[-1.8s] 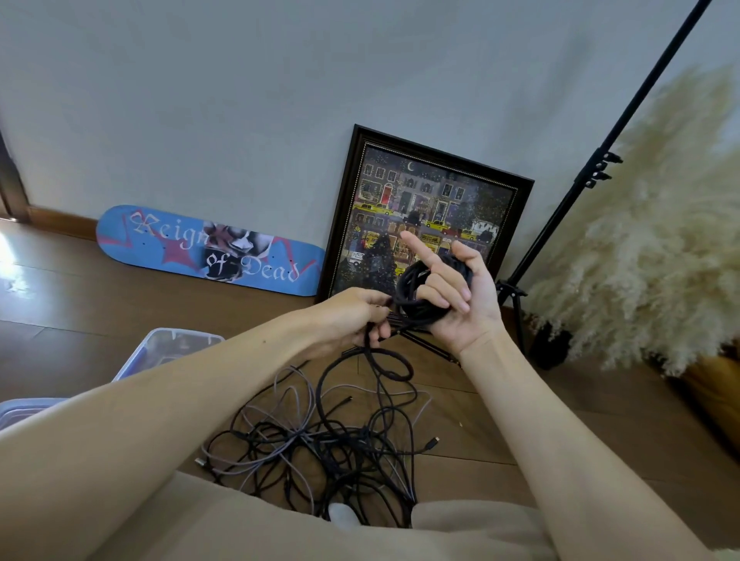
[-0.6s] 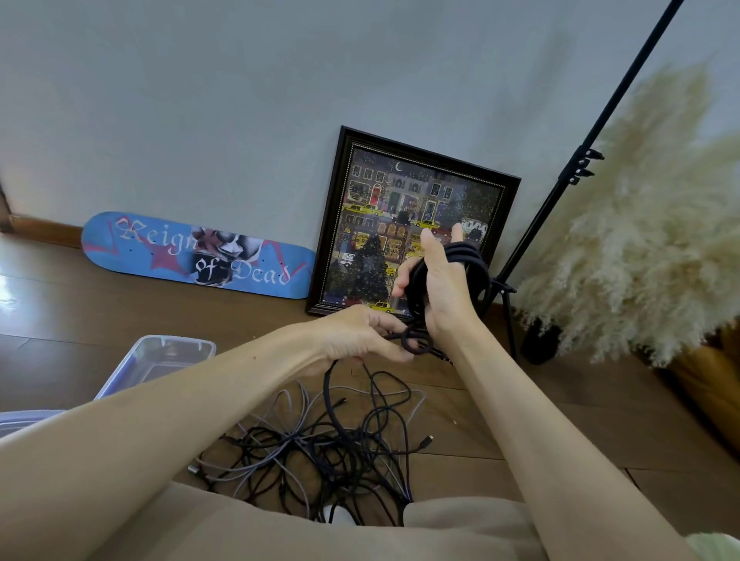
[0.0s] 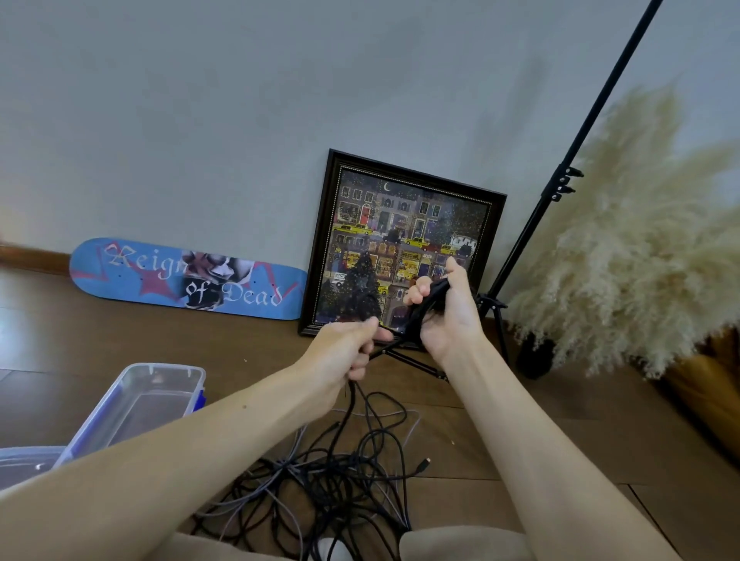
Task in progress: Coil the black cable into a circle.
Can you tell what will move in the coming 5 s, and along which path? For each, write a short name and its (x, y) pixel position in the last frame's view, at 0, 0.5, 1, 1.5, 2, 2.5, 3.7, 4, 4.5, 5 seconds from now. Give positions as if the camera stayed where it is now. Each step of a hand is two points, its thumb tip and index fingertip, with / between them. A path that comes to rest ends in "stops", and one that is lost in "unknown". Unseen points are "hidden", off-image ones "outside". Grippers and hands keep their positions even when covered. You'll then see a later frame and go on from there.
thick black cable: (428, 307) (434, 291) (440, 287) (399, 324) (381, 348) (406, 348) (403, 304) (409, 315) (378, 313) (355, 313)
left hand: (376, 321)/(393, 339) (401, 327)/(412, 356) (401, 336)/(406, 340) (357, 317)/(350, 320) (362, 311)/(376, 303) (312, 354)/(340, 289) (323, 297)/(347, 264) (366, 321)/(357, 265) (389, 316)/(372, 347) (347, 312)/(346, 327)
right hand: (446, 256)/(426, 268) (390, 255)/(425, 229) (385, 257)/(391, 246) (350, 286)/(354, 364) (364, 359)/(332, 375) (373, 343)/(337, 352) (366, 317)/(381, 311) (374, 322)/(383, 331) (336, 353)/(340, 371) (314, 352)/(314, 363)

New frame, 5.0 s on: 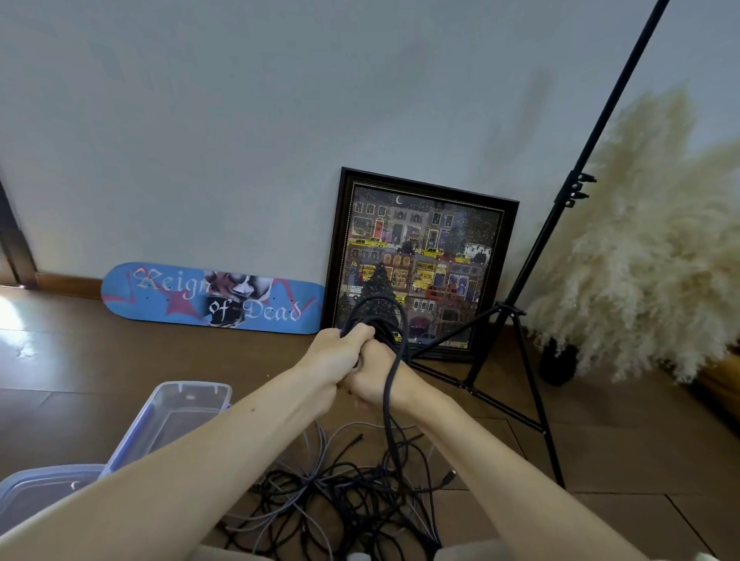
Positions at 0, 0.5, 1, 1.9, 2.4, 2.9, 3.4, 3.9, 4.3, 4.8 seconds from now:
thick black cable: (377, 329) (337, 332) (348, 382) (354, 350) (394, 346) (407, 351) (426, 414) (427, 397) (414, 366) (430, 316)
left hand: (369, 327)/(369, 342) (330, 310)/(324, 325) (363, 357)/(360, 362) (370, 342)/(358, 349) (411, 368)/(395, 353) (396, 398)/(395, 381) (366, 347)/(395, 327) (373, 371)/(397, 373) (384, 325)/(383, 337) (382, 352)/(394, 333)
right hand: (340, 368)/(341, 379) (333, 339)/(348, 344) (411, 313)/(405, 324) (386, 316)/(356, 359) (404, 306)/(371, 344) (396, 327)/(404, 328) (401, 410)/(440, 400) (412, 395)/(438, 393) (403, 329)/(403, 349) (465, 276)/(427, 289)

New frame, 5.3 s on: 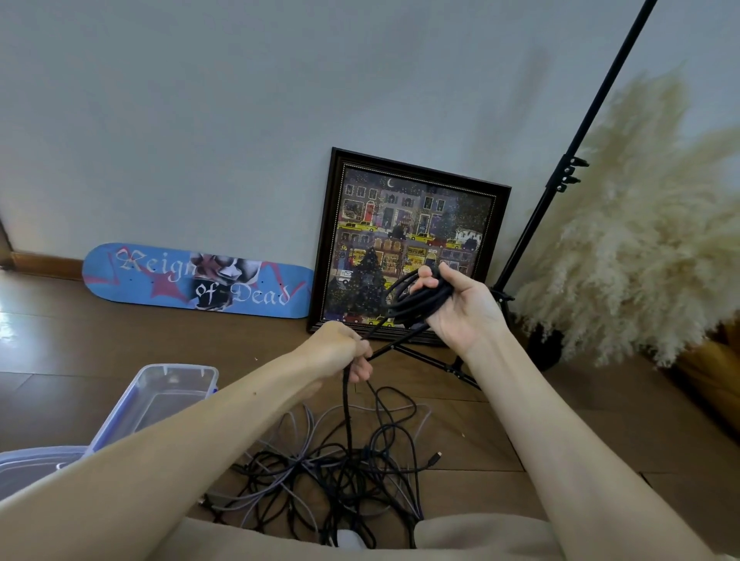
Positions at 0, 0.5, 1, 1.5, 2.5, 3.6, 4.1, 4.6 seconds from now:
thick black cable: (419, 296) (421, 287) (390, 311) (386, 355) (399, 308) (371, 361) (364, 371) (392, 338)
left hand: (365, 340)/(374, 352) (406, 345)/(406, 350) (382, 335)/(388, 347) (381, 317)/(355, 314) (378, 289)/(387, 337) (355, 341)/(365, 337) (360, 352)/(372, 345) (356, 295)/(361, 300)
right hand: (435, 264)/(429, 264) (411, 264)/(405, 274) (365, 317)/(383, 293) (365, 277)/(354, 347) (432, 255)/(415, 287) (377, 336)/(369, 356) (365, 300)/(371, 364) (397, 268)/(416, 312)

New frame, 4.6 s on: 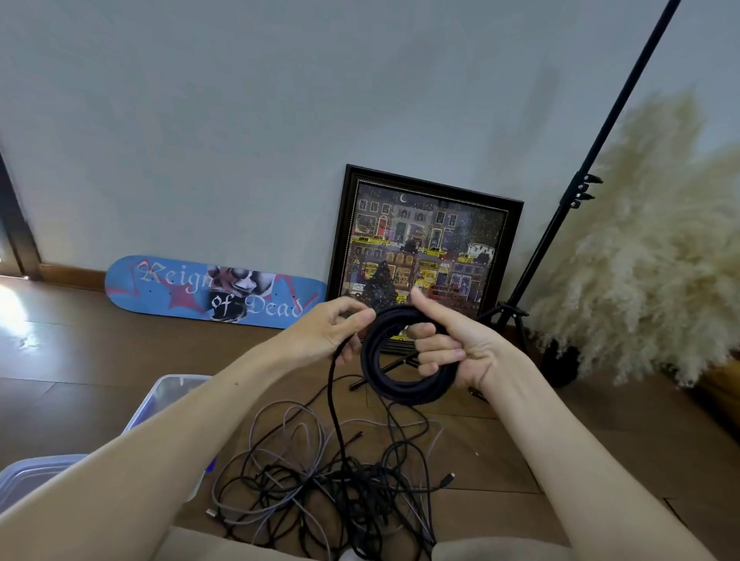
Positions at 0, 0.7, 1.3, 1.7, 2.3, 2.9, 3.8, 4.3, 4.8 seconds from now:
thick black cable: (408, 355) (441, 301) (448, 297) (433, 294) (409, 329) (421, 334) (402, 375) (422, 335) (427, 318)
left hand: (373, 311)/(377, 316) (394, 346)/(397, 353) (412, 359)/(419, 352) (404, 367)/(416, 367) (379, 326)/(386, 338) (358, 357)/(385, 347) (337, 289)/(329, 305) (357, 322)/(364, 330) (362, 299)/(374, 311)
right hand: (414, 286)/(433, 330) (472, 258)/(471, 278) (426, 266)/(425, 291) (378, 309)/(399, 291) (362, 314)/(377, 319) (392, 358)/(413, 361) (384, 398)/(401, 398) (430, 294)/(401, 326) (451, 273)/(421, 300)

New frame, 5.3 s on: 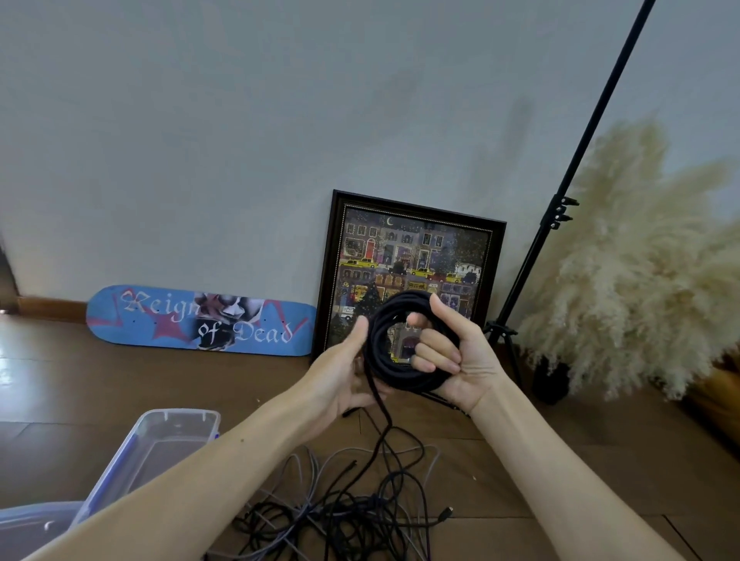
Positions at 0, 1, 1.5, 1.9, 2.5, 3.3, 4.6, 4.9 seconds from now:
thick black cable: (412, 342) (385, 426) (397, 402) (402, 360) (409, 358) (455, 326) (410, 332) (436, 327)
left hand: (375, 326)/(397, 345) (372, 392)/(374, 379) (388, 400)/(375, 371) (376, 328)/(381, 361) (371, 339)/(383, 397) (390, 374)/(393, 387) (359, 381)/(357, 342) (376, 451)/(395, 420)
right hand: (426, 297)/(406, 324) (362, 411)/(351, 370) (396, 392)/(364, 375) (400, 337)/(420, 335) (418, 309)/(412, 297) (459, 290)/(473, 280) (364, 387)/(349, 328) (400, 351)/(377, 314)

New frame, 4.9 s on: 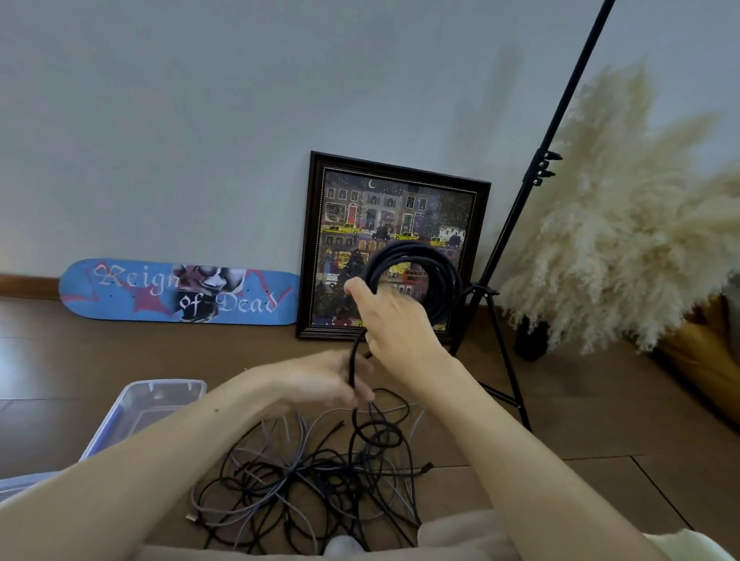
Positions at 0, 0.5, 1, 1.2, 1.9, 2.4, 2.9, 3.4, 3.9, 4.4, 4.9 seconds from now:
thick black cable: (412, 285) (401, 346) (388, 344) (382, 345) (404, 315) (413, 305) (405, 303) (394, 304) (382, 293) (387, 277) (393, 282)
left hand: (353, 408)/(373, 377) (361, 293)/(356, 290) (346, 291)/(344, 296) (347, 304)/(345, 310) (356, 350)/(338, 376) (306, 376)/(343, 325) (351, 339)/(352, 342) (366, 381)/(377, 366) (369, 360)/(382, 349) (359, 336)/(374, 331) (362, 358)/(372, 362)
right hand: (376, 309)/(352, 273) (391, 350)/(343, 323) (366, 273)/(341, 288) (364, 283)/(339, 280) (425, 258)/(401, 257) (447, 262)/(429, 262) (440, 255)/(419, 253) (392, 264)/(400, 235) (343, 294)/(348, 246) (332, 307)/(318, 265) (345, 305)/(325, 269)

